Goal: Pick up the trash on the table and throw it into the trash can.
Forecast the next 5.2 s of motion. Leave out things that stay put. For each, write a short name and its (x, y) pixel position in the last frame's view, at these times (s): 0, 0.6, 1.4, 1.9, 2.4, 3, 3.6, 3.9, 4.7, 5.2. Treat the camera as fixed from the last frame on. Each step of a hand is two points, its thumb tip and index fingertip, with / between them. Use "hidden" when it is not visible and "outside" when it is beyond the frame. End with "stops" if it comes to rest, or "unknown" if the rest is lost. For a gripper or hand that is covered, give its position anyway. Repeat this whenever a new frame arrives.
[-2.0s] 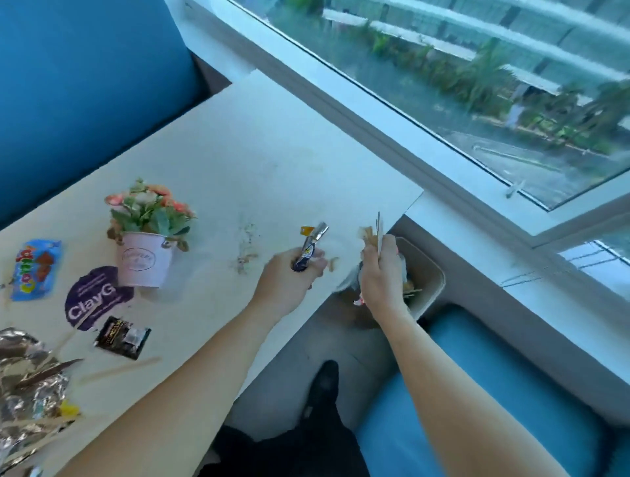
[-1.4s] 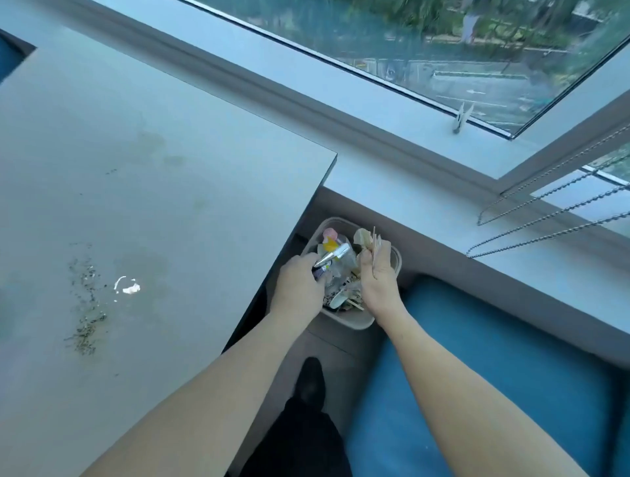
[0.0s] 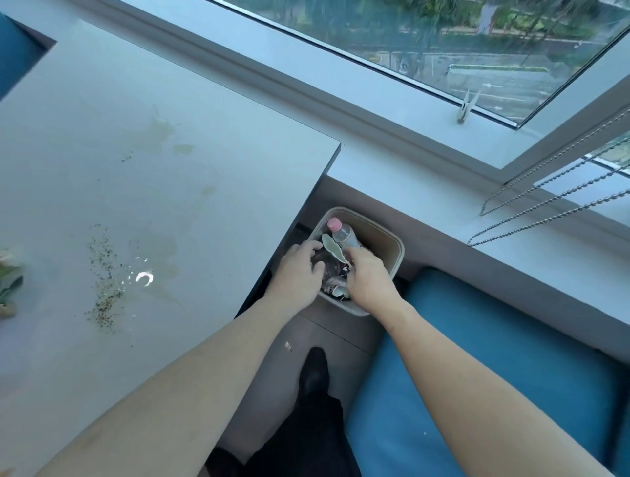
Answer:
left hand: (319, 263)/(321, 247) (206, 263)/(221, 257) outside outside outside outside outside outside outside outside
right hand: (356, 271)/(343, 250) (256, 255)/(240, 238) outside outside outside outside outside outside outside outside

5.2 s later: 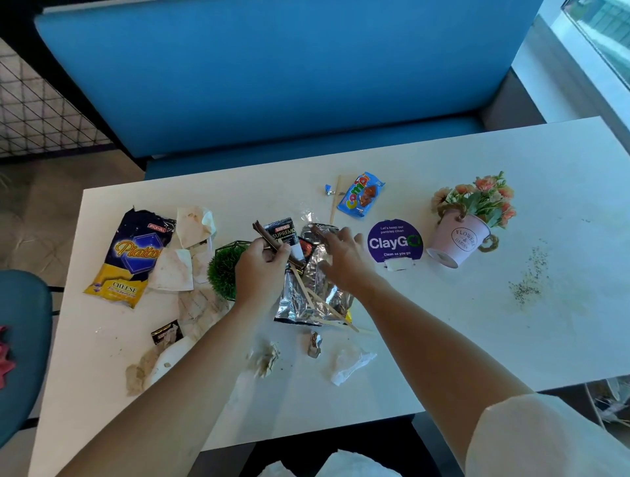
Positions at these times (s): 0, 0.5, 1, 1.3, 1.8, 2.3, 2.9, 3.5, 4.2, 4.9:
black coffee sachet with white label: (283, 237) (284, 234) (275, 234) (278, 233) (303, 232) (485, 255) outside outside hidden hidden
brown stick wrapper: (270, 238) (263, 228) (252, 225) (250, 226) (288, 235) outside outside outside hidden hidden
brown stick wrapper: (322, 232) hidden hidden hidden (359, 245) (553, 276) outside outside hidden hidden
black and red coffee sachet: (306, 250) (306, 250) (300, 249) (304, 251) (344, 240) (556, 276) outside outside hidden hidden
wooden stirrer: (301, 285) (302, 285) (291, 284) (293, 285) (318, 290) (476, 313) outside outside hidden hidden
left hand: (286, 244)/(283, 253) (285, 240)/(283, 248) (277, 238)/(274, 246) (278, 239)/(276, 245) (305, 242)/(302, 247) (480, 264)/(475, 266) outside outside outside outside
right hand: (322, 263)/(328, 234) (338, 254)/(334, 242) (316, 258)/(296, 234) (317, 261)/(310, 240) (352, 257)/(355, 250) (508, 287)/(512, 286) outside outside outside outside

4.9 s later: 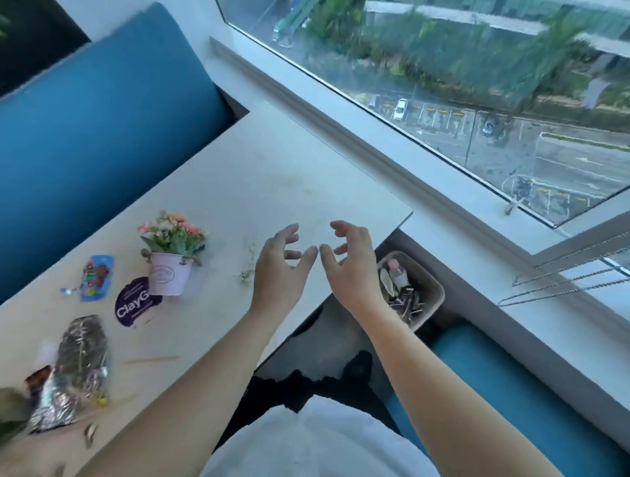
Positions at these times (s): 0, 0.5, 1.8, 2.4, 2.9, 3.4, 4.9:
large silver foil bag: (77, 374) (77, 374) (83, 368) (94, 356) (87, 364) (79, 373) (37, 404)
left hand: (312, 245)/(297, 223) (142, 311)/(121, 290) (6, 436)/outside (15, 426)/(7, 407) (9, 427)/outside (1, 397)/(16, 394) outside
right hand: (324, 245)/(332, 224) (159, 299)/(163, 271) (91, 387)/(95, 379) (92, 386)/(107, 363) (82, 388)/(86, 373) (60, 394)/(66, 368) (125, 434)/(104, 419)

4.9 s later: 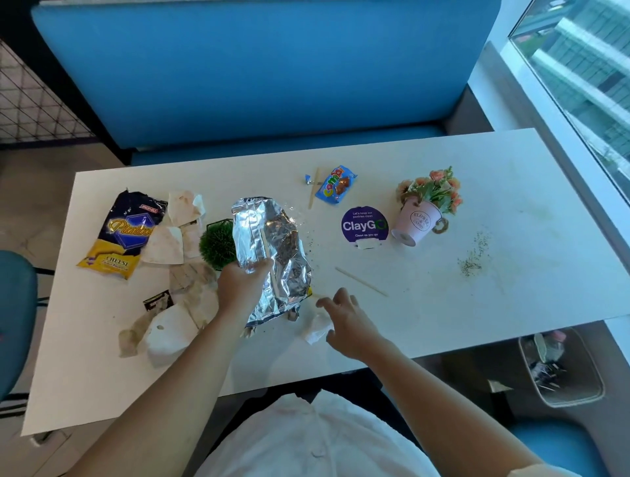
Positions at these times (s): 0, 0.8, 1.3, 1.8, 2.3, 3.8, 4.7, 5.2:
large silver foil bag: (273, 258) (253, 258) (248, 261) (254, 254) (295, 247) (629, 376) (529, 365) (568, 358)
crumpled white tissue: (318, 329) (301, 323) (296, 334) (311, 319) (357, 268) (625, 373) hidden hidden
left hand: (270, 257)/(248, 280) (250, 260)/(234, 281) (244, 265)/(233, 280) (251, 255)/(240, 271) (295, 247)/(283, 263) (618, 359)/outside (532, 361)/(532, 362) (564, 363)/(570, 362)
right hand: (337, 330)/(320, 306) (301, 327)/(298, 324) (317, 318)/(301, 315) (333, 309)/(317, 303) (361, 274)/(365, 270) (627, 379)/outside (542, 380)/(537, 374) (584, 384)/(578, 380)

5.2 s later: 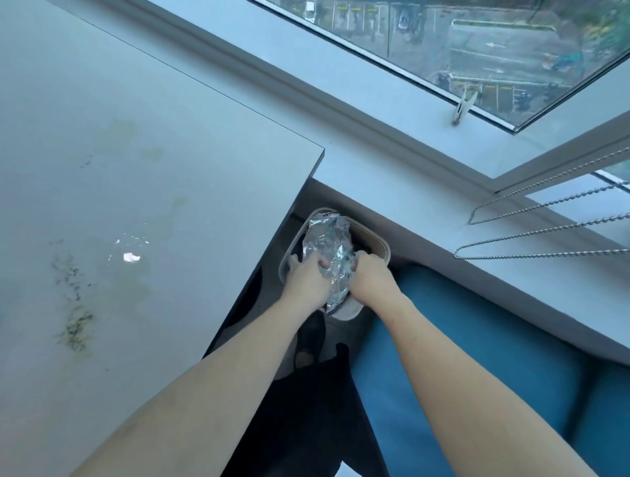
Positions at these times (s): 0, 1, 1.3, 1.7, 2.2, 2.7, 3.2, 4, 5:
large silver foil bag: (329, 258) (304, 277) stops
left hand: (320, 278)/(328, 267) outside outside outside outside outside outside outside outside
right hand: (356, 274)/(354, 270) (8, 381)/outside outside outside outside outside outside outside outside

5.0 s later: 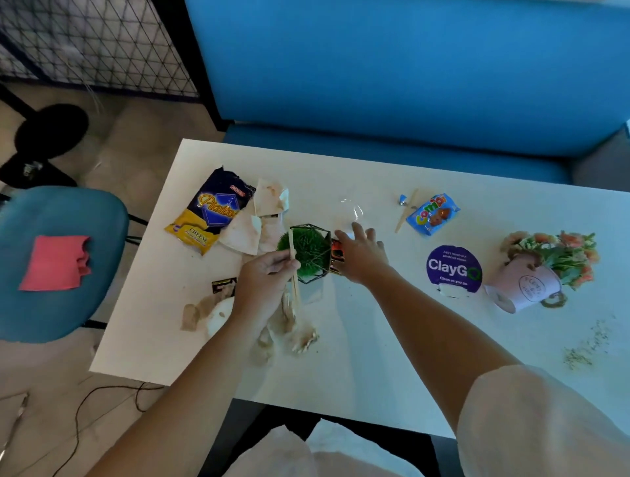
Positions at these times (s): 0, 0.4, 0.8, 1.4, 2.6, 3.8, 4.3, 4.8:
black and red coffee sachet: (337, 255) (337, 253) (357, 243) (338, 246) (354, 230) (467, 268) outside outside
wooden stirrer: (294, 268) (287, 258) (293, 251) (324, 247) (349, 228) (463, 271) outside outside
wooden stirrer: (295, 269) (290, 262) (297, 255) (326, 250) (346, 233) (452, 271) outside outside
blue candy wrapper: (432, 213) (432, 213) (432, 213) (432, 213) (428, 214) (511, 282) outside outside
left hand: (298, 262)/(294, 253) (293, 249)/(291, 238) (301, 243)/(298, 234) (327, 239)/(331, 235) (350, 227)/(352, 215) (460, 265)/(469, 255) outside outside
right hand: (340, 263)/(340, 232) (338, 263)/(347, 241) (364, 245)/(362, 243) (344, 250)/(337, 236) (425, 223)/(440, 188) (518, 293)/(529, 306) outside outside

